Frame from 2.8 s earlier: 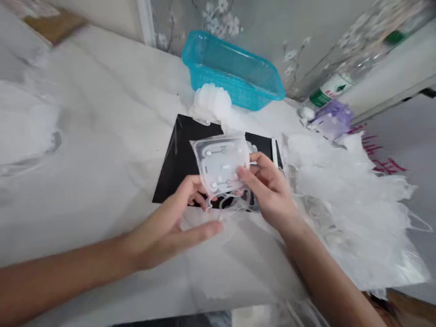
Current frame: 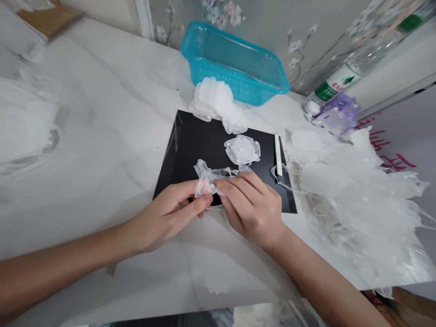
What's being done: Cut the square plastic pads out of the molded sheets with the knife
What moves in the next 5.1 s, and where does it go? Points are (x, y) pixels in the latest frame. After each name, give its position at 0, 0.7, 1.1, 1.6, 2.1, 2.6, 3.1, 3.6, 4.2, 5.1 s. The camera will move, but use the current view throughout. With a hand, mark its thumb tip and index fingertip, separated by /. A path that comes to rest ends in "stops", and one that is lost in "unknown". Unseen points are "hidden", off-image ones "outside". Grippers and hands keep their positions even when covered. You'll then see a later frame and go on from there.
craft knife with pale handle: (279, 156) (279, 156) (279, 156) (288, 148) (292, 153) (283, 230) (267, 252) (285, 232) (301, 206) (287, 219)
left hand: (212, 197)/(207, 211) (214, 196)/(203, 213) (212, 196)/(217, 200) (206, 199)/(204, 204) (209, 203)/(187, 201) (214, 206)/(186, 200) (214, 208)/(190, 205) (205, 182)/(199, 176) (214, 206)/(219, 180) (216, 205)/(220, 183)
right hand: (223, 191)/(215, 187) (226, 186)/(219, 187) (241, 170)/(242, 159) (291, 152)/(290, 155) (279, 158)/(283, 149) (244, 209)/(259, 218) (235, 223)/(242, 247) (246, 207)/(249, 207) (251, 201)/(245, 206) (226, 206)/(225, 208)

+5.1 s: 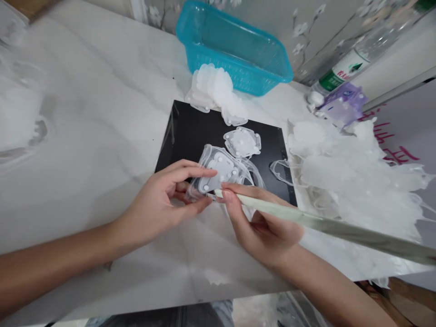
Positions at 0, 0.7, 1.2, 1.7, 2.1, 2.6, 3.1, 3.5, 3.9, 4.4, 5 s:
craft knife with pale handle: (290, 214) (293, 193) (264, 232) (238, 207) (233, 212) (240, 208) (231, 208) (278, 188) (236, 208) (250, 199) (299, 187)
translucent square plastic pad: (217, 173) (219, 173) (214, 174) (209, 173) (208, 173) (212, 171) (209, 174) (244, 163) (219, 182) (230, 182) (238, 169)
left hand: (214, 200)/(218, 177) (210, 200)/(221, 177) (209, 190)/(203, 161) (209, 185)/(199, 169) (208, 188)/(201, 173) (208, 188)/(200, 165) (206, 191)/(207, 170) (206, 189)/(211, 158) (212, 185)/(200, 199) (201, 183)/(187, 208) (192, 185)/(193, 154)
right hand: (224, 200)/(223, 202) (231, 192)/(228, 199) (231, 181)/(225, 184) (217, 192)/(213, 190) (218, 190)/(213, 190) (224, 186)/(221, 185) (217, 192)/(208, 188) (263, 153)/(254, 151) (215, 189)/(214, 182) (242, 167)/(240, 170) (257, 151)/(250, 165)

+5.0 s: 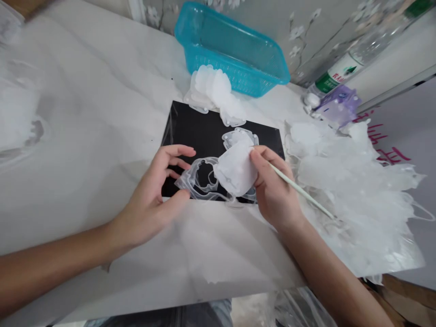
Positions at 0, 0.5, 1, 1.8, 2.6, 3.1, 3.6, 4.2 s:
craft knife with pale handle: (296, 187) (287, 200) (313, 185) (273, 217) (276, 202) (271, 172) (225, 233) outside
translucent square plastic pad: (236, 169) (233, 181) (256, 163) (215, 201) (211, 192) (241, 140) stops
tangle of translucent plastic trim: (225, 191) (225, 191) (224, 187) (207, 234) (206, 234) (228, 191) (188, 204) hidden
left hand: (191, 185)/(192, 154) (207, 187)/(194, 207) (193, 207)/(172, 214) (206, 196)/(206, 208) (195, 191)/(198, 207) (205, 212)/(202, 216) (187, 189)/(195, 182) (208, 195)/(210, 182)
right hand: (256, 152)/(249, 165) (231, 176)/(255, 179) (261, 146)/(272, 163) (233, 188)/(233, 180) (233, 175)/(253, 174) (251, 146)/(266, 157) (203, 219)/(211, 222) (351, 144)/(346, 147)

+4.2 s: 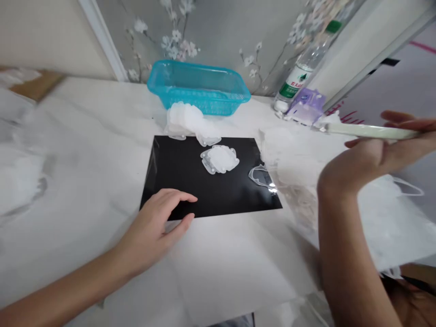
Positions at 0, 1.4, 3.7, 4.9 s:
craft knife with pale handle: (371, 132) (231, 188) (213, 234) hidden
left hand: (191, 216)/(194, 203) (36, 132)/outside unknown
right hand: (305, 145)/(303, 148) (226, 180)/(228, 178) (175, 183)/(137, 161) unknown

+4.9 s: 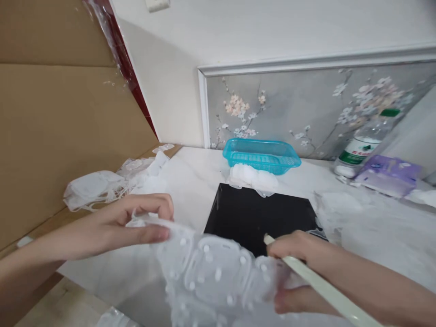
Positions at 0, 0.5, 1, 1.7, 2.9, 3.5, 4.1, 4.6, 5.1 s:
craft knife with pale handle: hidden hidden (294, 218) (265, 209) (269, 213) (265, 213) (289, 212) (294, 218) (293, 224)
molded sheet of square pads: (217, 272) (266, 235) (265, 221) (268, 226) stops
left hand: (172, 225)/(166, 229) (228, 195)/(225, 200) (251, 228)/(258, 213) (219, 250)/(228, 223) (223, 250)/(228, 228) (224, 249)/(233, 223) (223, 247)/(232, 216) (247, 263)/(258, 229) (250, 264)/(259, 230)

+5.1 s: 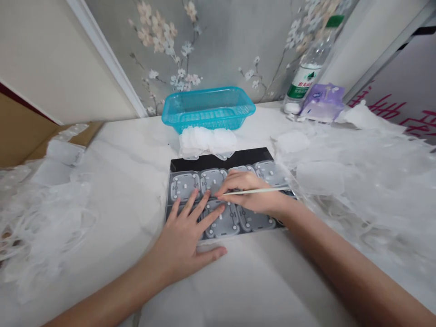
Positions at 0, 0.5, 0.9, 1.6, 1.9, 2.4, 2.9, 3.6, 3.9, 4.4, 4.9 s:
craft knife with pale handle: (255, 191) (265, 183) (267, 181) (288, 169) (284, 171) (290, 176) (302, 168) (301, 167) (293, 168) (298, 163) (301, 163)
molded sheet of square pads: (230, 199) (230, 199) (230, 199) (230, 199) (230, 199) (230, 199) (230, 199) (230, 199) (230, 199) (231, 194) (224, 192)
right hand: (219, 197)/(218, 202) (234, 195)/(232, 199) (234, 195)/(231, 194) (254, 190)/(250, 186) (253, 190)/(248, 186) (255, 189)/(251, 193) (266, 188)/(262, 188) (268, 186)/(264, 186) (259, 189)/(255, 187) (268, 182)/(264, 181) (271, 182)/(267, 180)

